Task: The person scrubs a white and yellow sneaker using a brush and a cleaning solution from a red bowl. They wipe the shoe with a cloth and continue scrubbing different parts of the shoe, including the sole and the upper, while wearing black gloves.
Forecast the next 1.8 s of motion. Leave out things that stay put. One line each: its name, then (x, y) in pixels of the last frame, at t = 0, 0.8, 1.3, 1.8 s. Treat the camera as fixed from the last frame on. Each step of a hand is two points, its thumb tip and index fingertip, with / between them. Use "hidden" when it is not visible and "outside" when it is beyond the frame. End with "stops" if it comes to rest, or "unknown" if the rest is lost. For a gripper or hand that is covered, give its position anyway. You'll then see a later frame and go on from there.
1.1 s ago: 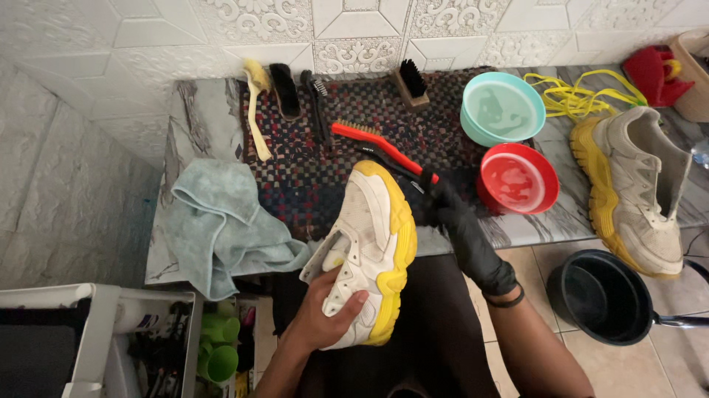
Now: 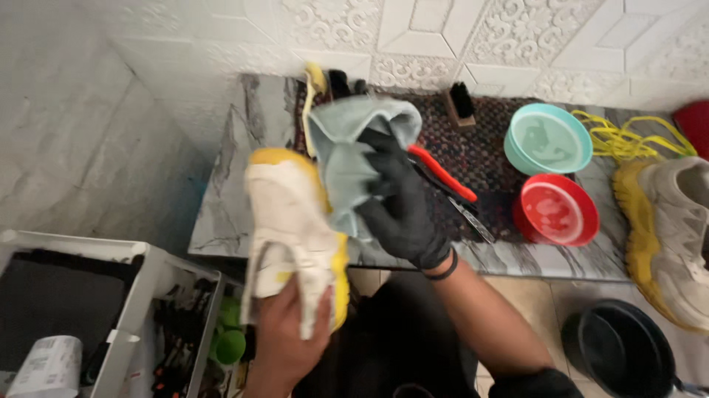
white and yellow sneaker: (296, 238) (346, 278) (368, 271) (375, 240)
light blue cloth: (347, 155) (305, 152) (314, 171) (314, 171)
slim black brush: (360, 88) (278, 56) (371, 111) (371, 111)
left hand: (330, 301)/(323, 283) (368, 345)/(364, 330) (373, 348)/(368, 340) (376, 274)/(377, 264)
right hand: (360, 204)/(362, 183) (293, 109)/(300, 106) (485, 260)/(483, 255) (474, 309)/(466, 284)

